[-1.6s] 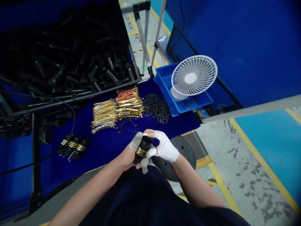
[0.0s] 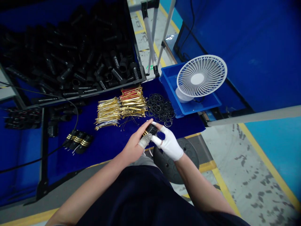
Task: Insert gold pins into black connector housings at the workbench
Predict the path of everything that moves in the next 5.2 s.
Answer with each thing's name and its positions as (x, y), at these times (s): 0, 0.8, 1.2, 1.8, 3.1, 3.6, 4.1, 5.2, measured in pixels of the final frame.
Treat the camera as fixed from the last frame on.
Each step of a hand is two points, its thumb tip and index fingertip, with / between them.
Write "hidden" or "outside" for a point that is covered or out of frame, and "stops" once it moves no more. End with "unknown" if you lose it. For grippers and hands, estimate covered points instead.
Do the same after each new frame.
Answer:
black connector housing with gold bands: (150, 133) (142, 132) (142, 131) (144, 127) (144, 137) (134, 138) (106, 141) (90, 149)
small black ring: hidden hidden (165, 114) (152, 127) (148, 132) hidden hidden hidden
left hand: (152, 136)/(149, 121) (140, 124)/(148, 125) (144, 126)/(145, 127) (153, 134)/(143, 117) (149, 149)/(148, 124) (130, 138)/(134, 125) (100, 144)/(107, 133) (45, 152)/(61, 146)
right hand: (149, 135)/(150, 122) (170, 114)/(169, 114) (167, 115)/(165, 112) (157, 128)/(157, 128) (142, 135)/(141, 124) (128, 148)/(129, 135) (115, 142)/(113, 135) (98, 145)/(91, 141)

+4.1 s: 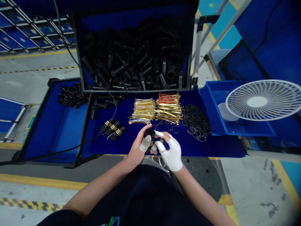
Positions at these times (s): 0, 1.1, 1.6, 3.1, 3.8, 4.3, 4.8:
black connector housing with gold bands: (150, 138) (123, 140) (108, 129) hidden hidden hidden hidden
bunch of gold-banded black housings: (113, 129) (113, 129) (104, 129) hidden hidden hidden hidden
black connector housing: hidden hidden hidden (88, 106) (105, 119) (109, 127) (115, 127)
left hand: (148, 140)/(148, 131) (92, 132)/(101, 130) (92, 128)/(97, 123) (92, 112)/(93, 105) (103, 115)/(107, 114) (106, 119)/(112, 122) (113, 117)/(119, 121)
right hand: (157, 141)/(155, 134) (130, 139)/(125, 133) (117, 129)/(110, 122) (119, 131)/(120, 133) (140, 112)/(138, 108) (145, 97)/(145, 97) (163, 100)/(166, 101)

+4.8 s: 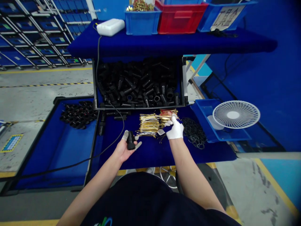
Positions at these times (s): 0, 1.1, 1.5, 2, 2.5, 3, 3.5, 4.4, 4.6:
black connector housing: (130, 141) (141, 148) (138, 153) (129, 151) (130, 151) (130, 152) (145, 152) (147, 160) (149, 160)
gold pin with white wire: hidden hidden hidden hidden hidden hidden (161, 155) (162, 159) (171, 175)
left hand: (128, 131)/(133, 135) (136, 139)/(143, 141) (133, 143)/(140, 146) (125, 140)/(133, 147) (125, 140)/(134, 148) (126, 141)/(134, 148) (140, 139)/(149, 145) (148, 148)/(154, 152) unknown
right hand: (170, 116)/(171, 116) (172, 110)/(173, 109) (189, 126)/(183, 126) (181, 150)/(181, 146) (178, 149)/(180, 145) (179, 149)/(180, 145) (163, 155)/(162, 155) (169, 153)/(168, 146) (161, 169)/(159, 161)

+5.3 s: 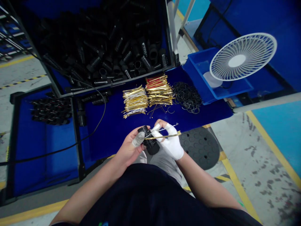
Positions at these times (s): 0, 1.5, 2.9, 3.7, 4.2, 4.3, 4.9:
black connector housing: (149, 141) (144, 130) (134, 129) (132, 126) (145, 122) (148, 122) (148, 128)
gold pin with white wire: (162, 137) (135, 142) hidden (144, 115) (158, 113) (161, 113) (133, 143)
gold pin with thin wire: hidden hidden (143, 128) (149, 119) (159, 126) (161, 122) (134, 144)
left hand: (144, 134)/(148, 128) (144, 127)/(143, 130) (126, 118)/(137, 121) (130, 116)/(137, 117) unknown
right hand: (152, 131)/(156, 134) (167, 118)/(158, 127) (145, 128)/(146, 129) (162, 111)/(158, 111) (148, 121)/(152, 121) (152, 114)/(156, 117) (153, 120)/(154, 122)

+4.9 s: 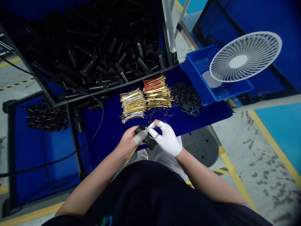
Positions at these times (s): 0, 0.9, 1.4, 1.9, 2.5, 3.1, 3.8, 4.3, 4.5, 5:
black connector housing: (146, 137) (142, 133) (138, 135) (128, 130) (126, 130) (126, 134) (134, 137) (136, 139) (133, 136) (138, 134)
gold pin with white wire: (131, 155) (135, 144) (122, 132) (138, 121) (138, 120) (138, 119) hidden hidden hidden hidden
gold pin with thin wire: (132, 156) (136, 143) (123, 134) (137, 121) (138, 121) (139, 120) hidden hidden hidden hidden
gold pin with red wire: hidden hidden (150, 86) (169, 68) (135, 127) (142, 125) (140, 140) (133, 153) (131, 151) (138, 149)
left hand: (147, 134)/(146, 133) (142, 127)/(140, 130) (133, 123)/(136, 124) (121, 121)/(129, 121) (117, 122)/(129, 118) (122, 128)/(127, 122) (131, 131)/(135, 121) (140, 136)/(140, 134) (137, 132)/(137, 129) (139, 129)/(137, 132)
right hand: (151, 129)/(152, 132) (154, 119)/(148, 127) (152, 89)/(147, 87) (168, 69)/(164, 69) (135, 131)/(137, 133) (146, 123)/(146, 120) (141, 133)/(141, 135) (141, 141)/(144, 143) (165, 126)/(160, 137) (148, 123)/(143, 130)

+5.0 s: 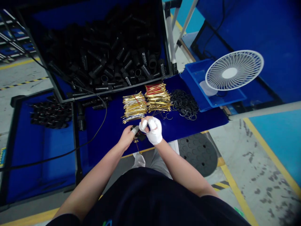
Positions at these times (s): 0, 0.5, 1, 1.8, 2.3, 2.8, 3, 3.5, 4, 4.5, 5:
black connector housing: (139, 134) (141, 123) (139, 128) (141, 134) (135, 133) (131, 120) (137, 119) (135, 119) (137, 124) (147, 126) (150, 129)
gold pin with white wire: hidden (149, 114) (151, 121) (155, 123) (146, 121) (138, 106) hidden hidden hidden hidden hidden
gold pin with thin wire: hidden (149, 116) (152, 122) (156, 124) (149, 123) (140, 107) hidden hidden hidden hidden hidden
gold pin with red wire: (138, 148) (154, 120) (160, 126) (158, 125) (151, 124) (141, 108) hidden hidden hidden hidden hidden
small black ring: hidden hidden hidden hidden hidden hidden hidden hidden (168, 118) (156, 126) (156, 130)
left hand: (140, 129)/(137, 131) (136, 119)/(137, 118) (148, 139)/(138, 123) (145, 138)/(139, 127) (134, 123)/(133, 121) (134, 112)/(127, 108) (130, 104)/(135, 108) (137, 110)/(135, 109) (136, 113)/(138, 114) (155, 132)/(148, 115) (159, 137)/(151, 116)
right hand: (149, 120)/(144, 128) (150, 127)/(147, 124) (148, 127)/(150, 129) (146, 128)/(148, 128) (140, 126)/(141, 127) (137, 124)/(134, 125) (140, 126)/(137, 118) (139, 129)/(138, 114) (172, 121)/(169, 117) (163, 131)/(160, 128) (164, 135)/(160, 131)

